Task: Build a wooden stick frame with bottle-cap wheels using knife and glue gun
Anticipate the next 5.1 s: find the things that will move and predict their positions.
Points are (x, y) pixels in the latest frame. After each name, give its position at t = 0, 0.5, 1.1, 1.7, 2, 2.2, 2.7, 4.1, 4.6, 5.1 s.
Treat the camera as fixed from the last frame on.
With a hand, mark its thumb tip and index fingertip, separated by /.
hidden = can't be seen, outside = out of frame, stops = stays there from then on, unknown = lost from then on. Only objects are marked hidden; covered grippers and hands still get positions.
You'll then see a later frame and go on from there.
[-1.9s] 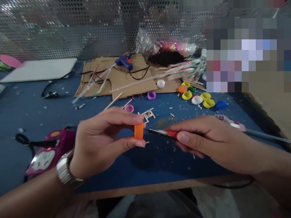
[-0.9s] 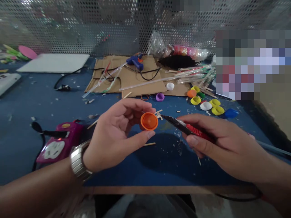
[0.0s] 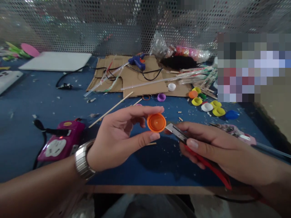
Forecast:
orange bottle cap: (156, 123) (159, 129) (156, 123) (156, 123) (156, 124) (157, 125) (159, 128) (151, 129) (136, 106) (133, 106)
red and black utility knife: (198, 153) (200, 159) (189, 137) (191, 137) (190, 136) (190, 136) (194, 136) (157, 133) (166, 102) (151, 103)
left hand: (163, 136)/(164, 110) (164, 143)/(168, 120) (164, 138)/(161, 117) (165, 141)/(158, 118) (164, 138)/(157, 120) (164, 139)/(158, 121) (166, 137)/(157, 127) (161, 148)/(156, 120) (136, 99)/(132, 105) (132, 96)/(130, 105)
right hand: (180, 139)/(162, 130) (177, 147)/(161, 133) (179, 145)/(162, 123) (181, 145)/(167, 125) (180, 141)/(165, 123) (181, 140)/(166, 126) (190, 140)/(167, 135) (178, 141)/(158, 133) (158, 113)/(144, 99) (155, 104)/(140, 95)

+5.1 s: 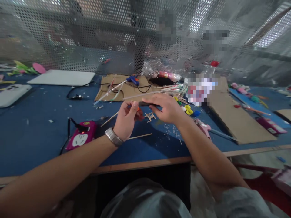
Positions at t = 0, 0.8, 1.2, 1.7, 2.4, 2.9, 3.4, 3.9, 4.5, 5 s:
orange bottle cap: (139, 105) (136, 105) (138, 109) (138, 110) (137, 108) (135, 111) (136, 112) (134, 107) (130, 100) (130, 110)
red and black utility knife: (148, 105) (145, 105) (144, 105) (146, 107) (148, 106) (145, 109) (149, 106) (142, 110) (148, 109) (143, 114)
left hand: (139, 99)/(135, 106) (145, 105)/(135, 106) (139, 98)/(137, 108) (143, 103)/(137, 108) (137, 96)/(140, 108) (131, 94)/(140, 114) (135, 98)/(139, 115) (135, 99)/(141, 105) (140, 98)/(138, 99) (136, 109)/(137, 103)
right hand: (150, 105)/(140, 100) (151, 109)/(142, 101) (149, 109)/(140, 101) (149, 109)/(141, 103) (147, 107)/(140, 100) (145, 109)/(138, 103) (145, 111)/(139, 109) (144, 114)/(138, 109) (143, 110)/(135, 102) (141, 113)/(136, 106)

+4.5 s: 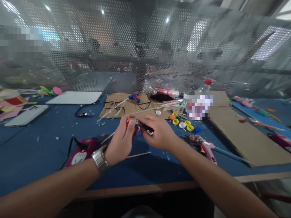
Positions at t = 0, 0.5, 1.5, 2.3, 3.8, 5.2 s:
orange bottle cap: (129, 120) (129, 129) (130, 133) (131, 135) stops
red and black utility knife: (146, 127) (142, 132) (139, 132) (139, 136) (148, 138) (147, 135)
left hand: (137, 118)/(137, 118) (134, 128)/(137, 121) (134, 135)/(130, 131) (135, 138)/(129, 135) (137, 139)/(131, 134) (134, 141)/(137, 129)
right hand: (141, 128)/(134, 120) (140, 132)/(136, 124) (144, 134)/(136, 126) (143, 136)/(136, 131) (141, 140)/(134, 134) (141, 136)/(138, 128)

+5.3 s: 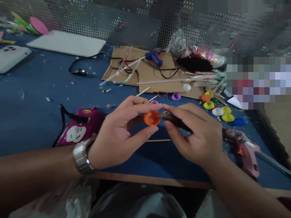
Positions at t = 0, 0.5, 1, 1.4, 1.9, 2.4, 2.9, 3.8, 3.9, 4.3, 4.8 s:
orange bottle cap: (152, 117) (153, 118) (154, 120) (155, 120) (156, 122) (158, 123) (157, 127) (154, 121) (153, 121) (155, 123) (152, 114)
red and black utility knife: (179, 122) (171, 122) (169, 122) (167, 121) (165, 126) (175, 132) (178, 132) (177, 130) (178, 130) (163, 123) (186, 123)
left hand: (154, 127)/(168, 108) (158, 129)/(159, 111) (160, 129)/(161, 116) (165, 133)/(164, 114) (163, 131)/(168, 114) (161, 132)/(171, 114) (165, 138)/(172, 121) (169, 129)/(158, 121) (171, 130)/(159, 122) (162, 113)/(160, 126) (155, 105)/(153, 112)
right hand: (166, 121)/(162, 107) (165, 123)/(163, 109) (165, 124)/(161, 109) (168, 123)/(160, 111) (171, 117)/(165, 129) (162, 128)/(155, 127) (155, 135)/(159, 139) (162, 124)/(157, 125) (162, 123)/(158, 125) (167, 119)/(165, 124) (168, 117)/(167, 116)

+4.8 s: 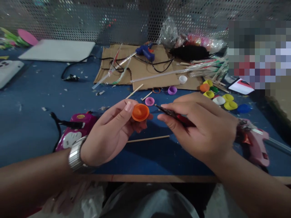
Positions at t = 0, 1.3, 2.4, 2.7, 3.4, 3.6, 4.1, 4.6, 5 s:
orange bottle cap: (140, 113) (125, 101) (148, 180) (150, 141) (151, 136) (153, 138) (148, 125) (142, 117) (142, 114)
red and black utility knife: (180, 118) (168, 138) (185, 145) (190, 148) stops
short wooden stick: (147, 96) (147, 96) (147, 96) (147, 96) (147, 96) (147, 96) (144, 97) (146, 104) (150, 122)
left hand: (140, 103)/(143, 110) (125, 91)/(124, 104) (154, 194)/(139, 170) (154, 151)/(147, 143) (153, 140)/(148, 136) (154, 143)/(148, 137) (149, 128)/(148, 119) (142, 115)/(143, 109) (142, 117)/(142, 104)
right hand: (160, 114)/(159, 113) (160, 140)/(147, 133) (149, 137)/(151, 140) (157, 119)/(154, 120) (149, 94)/(146, 96) (148, 93)/(146, 95) (149, 96)/(148, 97) (157, 88)/(152, 88) (164, 116)/(152, 122)

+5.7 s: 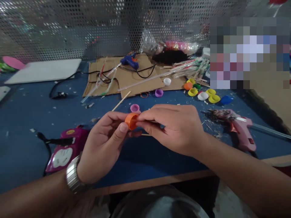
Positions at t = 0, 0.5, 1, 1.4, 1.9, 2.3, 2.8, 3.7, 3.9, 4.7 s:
orange bottle cap: (131, 121) (132, 120) (132, 122) (133, 124) (131, 127) (127, 129) (129, 128) (111, 118) (114, 122) (132, 130)
red and black utility knife: (178, 146) (178, 146) (178, 146) (178, 146) (178, 146) (178, 146) (178, 146) (178, 146) (178, 146) (185, 144)
short wooden stick: (135, 121) (136, 121) (137, 122) hidden hidden hidden hidden (143, 129) stops
left hand: (130, 122)/(131, 119) (130, 123)/(128, 122) (132, 126)/(129, 123) (134, 132)/(129, 125) (140, 136)/(130, 132) (137, 137)/(127, 135) (139, 136)/(128, 121) (118, 118)/(116, 113) (126, 122)/(121, 111) (142, 141)/(134, 118)
right hand: (138, 122)/(134, 122) (139, 122)/(135, 123) (138, 123)/(135, 124) (126, 130)/(137, 128) (129, 136)/(136, 131) (122, 130)/(136, 131) (128, 133)/(134, 129) (146, 129)/(144, 131) (148, 131)/(147, 129) (177, 143)/(172, 136)

